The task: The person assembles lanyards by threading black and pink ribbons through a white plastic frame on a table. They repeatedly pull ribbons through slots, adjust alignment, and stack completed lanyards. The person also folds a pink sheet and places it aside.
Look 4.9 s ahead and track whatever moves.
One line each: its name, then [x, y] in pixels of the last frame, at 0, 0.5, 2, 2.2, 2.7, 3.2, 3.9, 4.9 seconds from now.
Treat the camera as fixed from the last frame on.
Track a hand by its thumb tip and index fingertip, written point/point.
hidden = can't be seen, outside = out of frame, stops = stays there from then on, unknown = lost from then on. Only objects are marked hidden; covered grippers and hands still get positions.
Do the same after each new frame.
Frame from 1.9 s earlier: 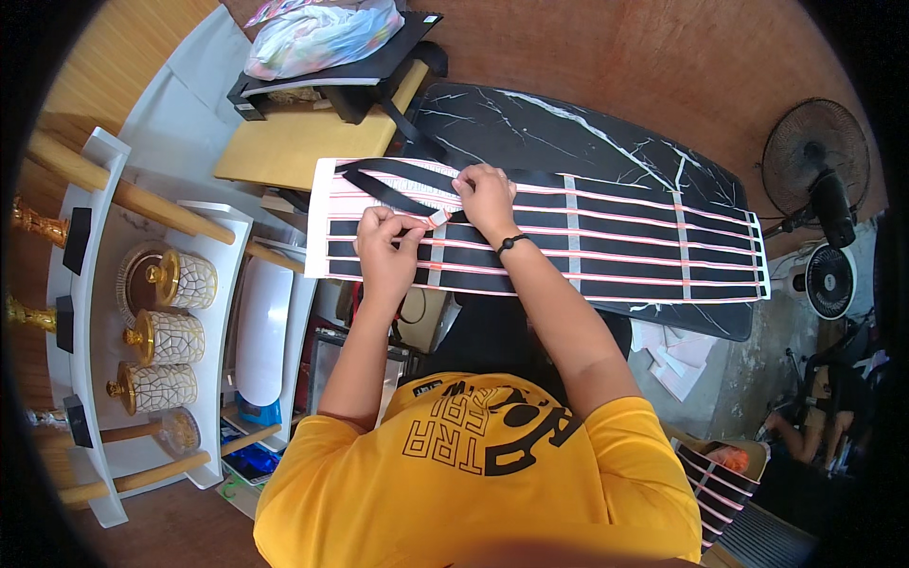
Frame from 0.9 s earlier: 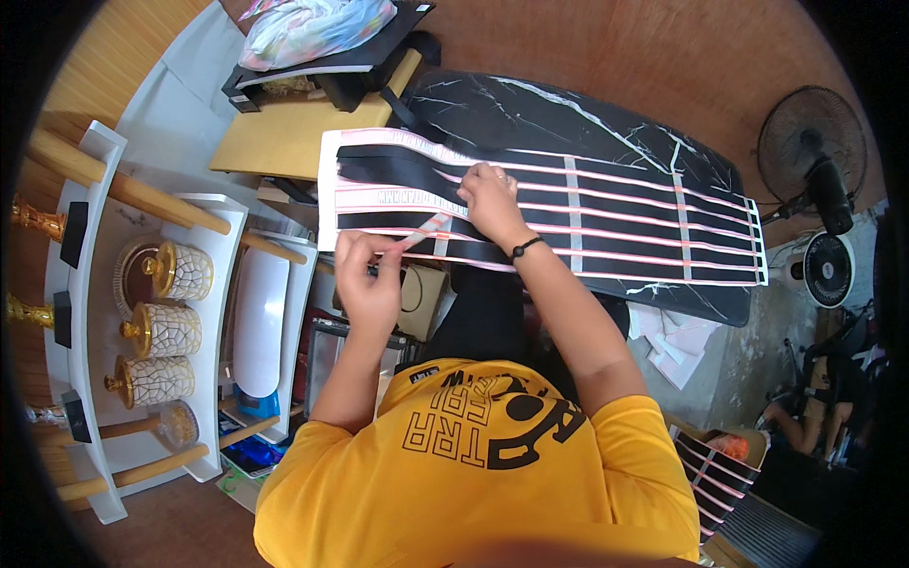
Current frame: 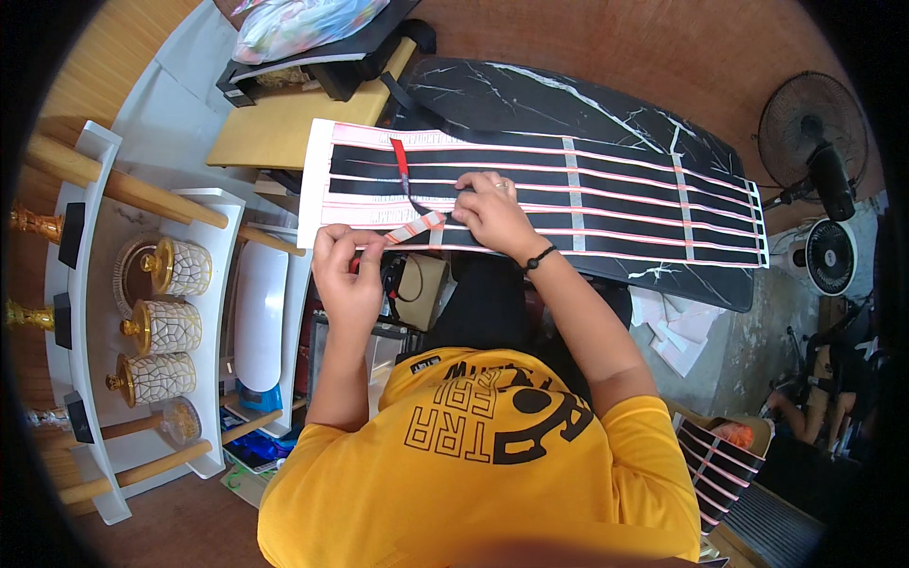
long printed paper sheet with black ribbons: [547, 196] [547, 195] [550, 190] [546, 188] [528, 190] [535, 194] stops
strip of tape: [415, 229] [404, 238] [395, 251] stops
left hand: [384, 242]/[378, 240] [364, 259]/[361, 253] [320, 258]/[335, 260] [317, 210]/[321, 210] [365, 161]/[312, 139] [522, 136]/[522, 126] [536, 134]/[527, 135] [533, 131]/[532, 130]
right hand: [459, 211]/[461, 210] [462, 216]/[464, 214] [456, 217]/[461, 211] [475, 206]/[474, 198] [540, 146]/[548, 136] [535, 150]/[549, 135] [531, 143]/[544, 142] [540, 152]/[544, 146]

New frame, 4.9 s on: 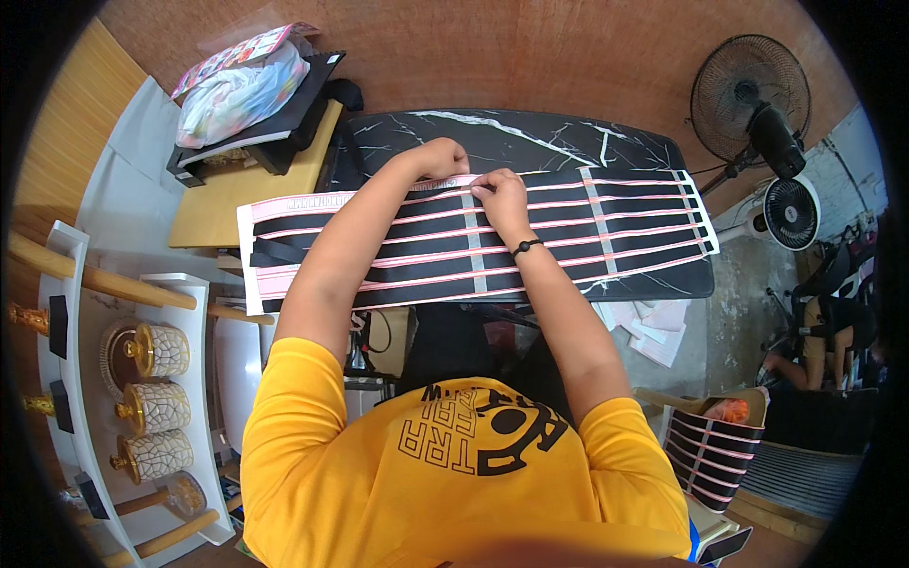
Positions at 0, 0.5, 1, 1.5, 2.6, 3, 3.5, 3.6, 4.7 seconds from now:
strip of tape: [474, 241] [474, 241] [474, 241] [474, 241] [490, 258] [491, 256] [486, 251] [483, 248] [493, 300]
black and red lanyard ribbon: [454, 182] [454, 186] [435, 190] [461, 160] [483, 171] stops
left hand: [463, 172]/[462, 170] [478, 218]/[462, 197] [478, 223]/[465, 202] [478, 216]/[458, 183] [457, 228]/[455, 223] [463, 232]/[461, 230] [442, 247]/[439, 245] [438, 244]/[436, 242] [456, 328]/[452, 326]
right hand: [472, 191]/[475, 185] [482, 185]/[480, 179] [482, 175]/[478, 173] [480, 165]/[484, 159] [481, 196]/[484, 192] [484, 209]/[487, 208] [491, 211]/[490, 210] [489, 222]/[490, 220] [488, 246]/[498, 236]

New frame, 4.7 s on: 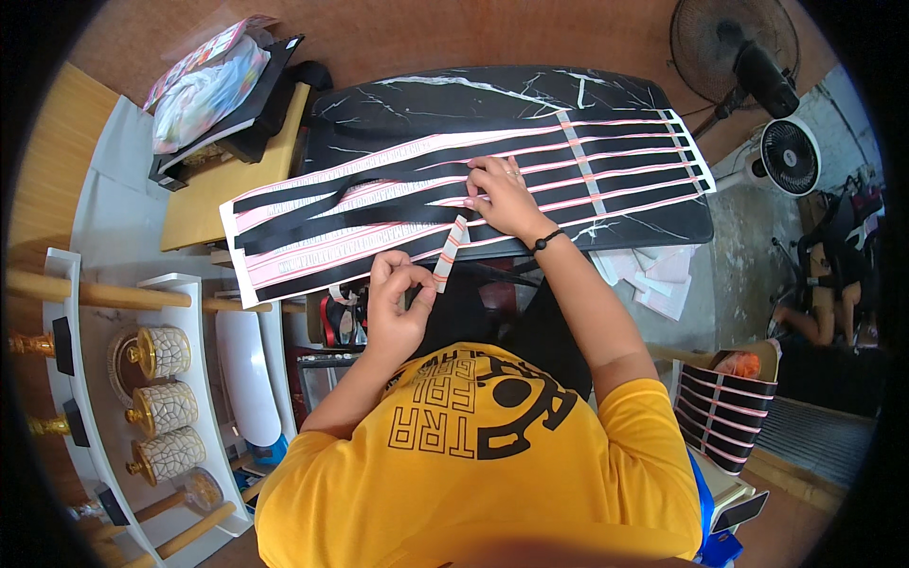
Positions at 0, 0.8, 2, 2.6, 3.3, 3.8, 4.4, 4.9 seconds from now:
strip of tape: [450, 250] [438, 270] [431, 250] stops
black and red lanyard ribbon: [440, 125] [440, 125] [440, 125] [440, 125] [440, 125] [453, 122] [480, 119] [479, 121]
left hand: [435, 289]/[430, 287] [405, 304]/[399, 306] [413, 299]/[390, 281] [276, 243]/[241, 204] [332, 173]/[309, 150] [525, 123]/[523, 113] [530, 122]/[523, 124] [526, 121]/[522, 123]
right hand: [467, 204]/[476, 193] [469, 220]/[476, 217] [469, 206]/[484, 206] [459, 204]/[465, 199] [545, 135]/[549, 124] [531, 140]/[542, 122] [530, 137]/[540, 124] [526, 133]/[534, 129]

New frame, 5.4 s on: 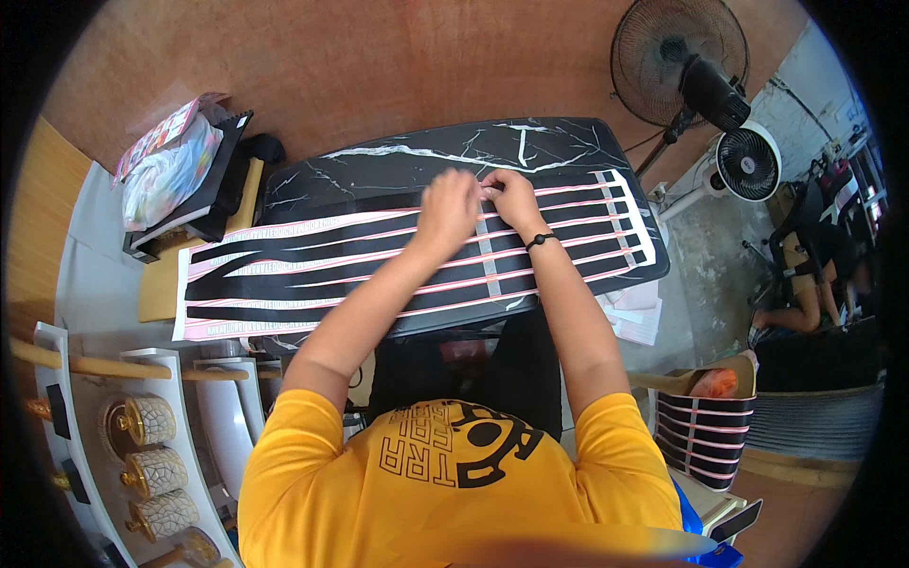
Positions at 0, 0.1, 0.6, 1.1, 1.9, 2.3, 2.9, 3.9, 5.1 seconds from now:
long printed paper sheet with black ribbons: [416, 258] [418, 258] [420, 256] [416, 255] [420, 246] [417, 245] [417, 248] [419, 246] [403, 243]
strip of tape: [487, 250] [487, 250] [487, 250] [487, 250] [493, 257] [494, 277] [491, 267] [491, 317] [298, 325]
black and red lanyard ribbon: [401, 200] [403, 198] [406, 204] [402, 189] [403, 179] stops
left hand: [480, 196]/[469, 191] [493, 233]/[488, 215] [493, 243]/[489, 219] [476, 201]/[465, 184] [474, 257]/[472, 254] [469, 302]/[467, 298] [466, 270]/[466, 268] [461, 334]/[461, 333] [286, 353]/[264, 322]
right hand: [486, 192]/[486, 185] [487, 192]/[486, 185] [489, 183]/[485, 181] [495, 190]/[499, 177] [489, 201]/[493, 191] [492, 195]/[488, 190] [498, 239]/[503, 233] [509, 236]/[509, 234] [511, 266]/[517, 258]

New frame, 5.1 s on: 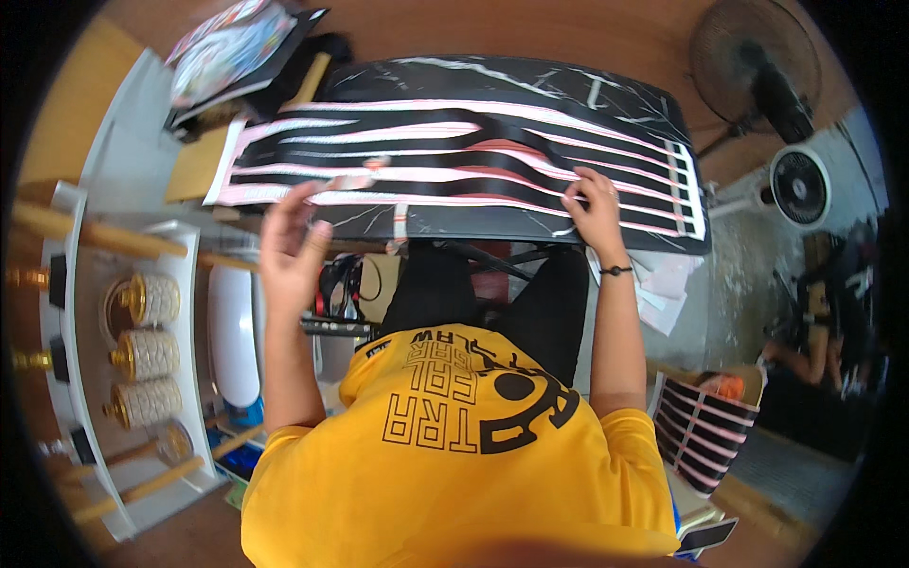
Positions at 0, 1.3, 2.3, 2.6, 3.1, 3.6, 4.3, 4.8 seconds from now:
long printed paper sheet with black ribbons: [462, 153] [480, 155] [480, 146] [450, 155] [472, 167] [507, 181] stops
black and red lanyard ribbon: [454, 94] [454, 94] [454, 94] [454, 94] [454, 94] [520, 107] stops
left hand: [324, 222]/[308, 186] [335, 486]/[338, 493] [315, 464]/[313, 468] [247, 285]/[236, 286] [600, 187]/[610, 165] [638, 162]/[641, 140] [638, 161]/[644, 142] [657, 141]/[645, 141]
right hand: [565, 201]/[572, 195] [587, 185]/[592, 185] [587, 190]/[591, 186] [557, 202]/[564, 196] [666, 160]/[674, 156] [649, 155]/[666, 157] [650, 155]/[665, 155] [652, 151]/[659, 155]

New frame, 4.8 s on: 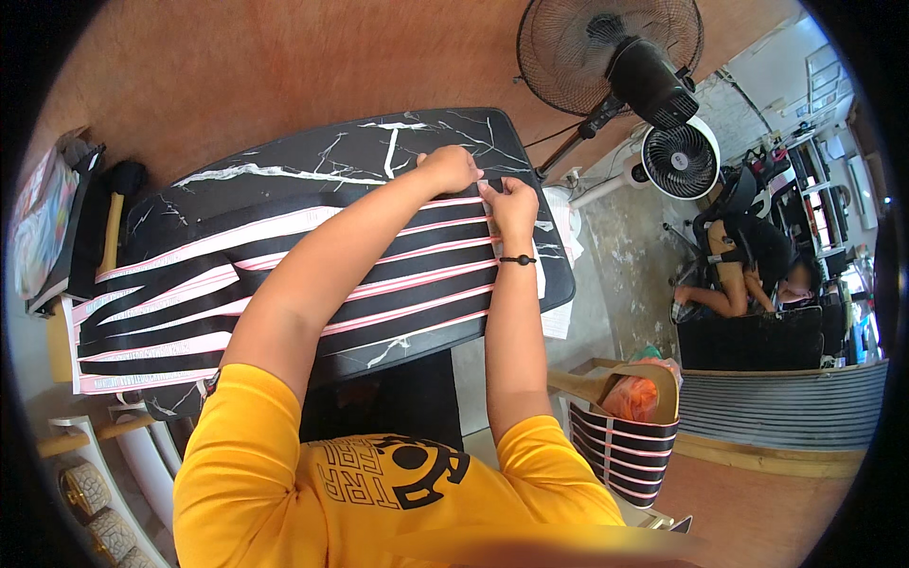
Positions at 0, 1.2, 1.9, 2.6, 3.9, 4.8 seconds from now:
black and red lanyard ribbon: [313, 202] [319, 199] [311, 201] [310, 202] [331, 187] [320, 178]
left hand: [484, 175]/[471, 177] [484, 179]/[475, 180] [481, 181]/[477, 179] [481, 179]/[475, 178] [467, 159]/[465, 155] [475, 190]/[477, 185]
right hand: [480, 189]/[490, 190] [484, 189]/[495, 183] [482, 188]/[495, 183] [482, 189]/[490, 179] [473, 208]/[493, 183] [487, 199]/[493, 178]

